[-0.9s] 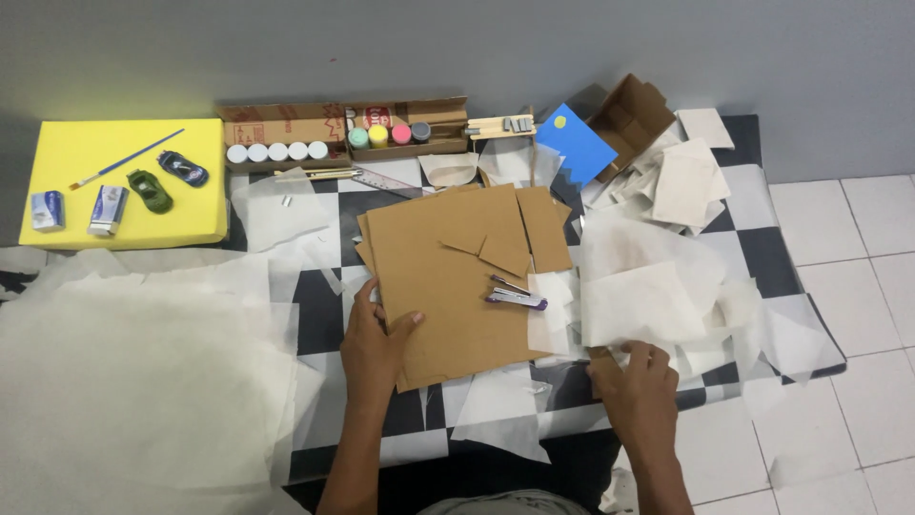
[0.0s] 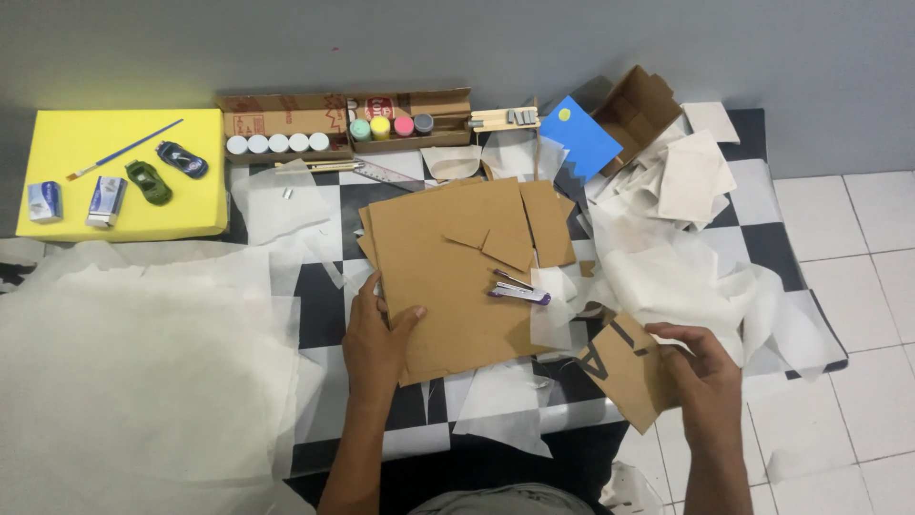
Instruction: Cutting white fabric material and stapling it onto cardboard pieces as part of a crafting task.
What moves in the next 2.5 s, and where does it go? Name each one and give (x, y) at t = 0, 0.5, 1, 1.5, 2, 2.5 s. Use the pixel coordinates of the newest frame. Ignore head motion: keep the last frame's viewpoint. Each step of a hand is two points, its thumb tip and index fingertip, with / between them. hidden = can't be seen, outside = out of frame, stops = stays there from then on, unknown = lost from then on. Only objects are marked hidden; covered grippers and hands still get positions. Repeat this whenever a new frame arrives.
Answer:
small square cardboard piece: (629, 369) (506, 313) (419, 278) (432, 283) (431, 286) (405, 264)
black-handled scissors: hidden hidden hidden (598, 249) (610, 269) (610, 264)
purple and white stapler: (519, 290) (509, 295) (498, 299) (495, 313) stops
left hand: (420, 309)/(378, 274) (466, 341)/(506, 304) (413, 293)/(400, 272) (417, 293)/(405, 275) (409, 284)/(396, 278) (410, 270)/(379, 263)
right hand: (669, 349)/(657, 336) (533, 353)/(528, 358) (510, 314)/(501, 292) (576, 306)/(593, 278) (620, 300)/(632, 286) (607, 299)/(611, 266)

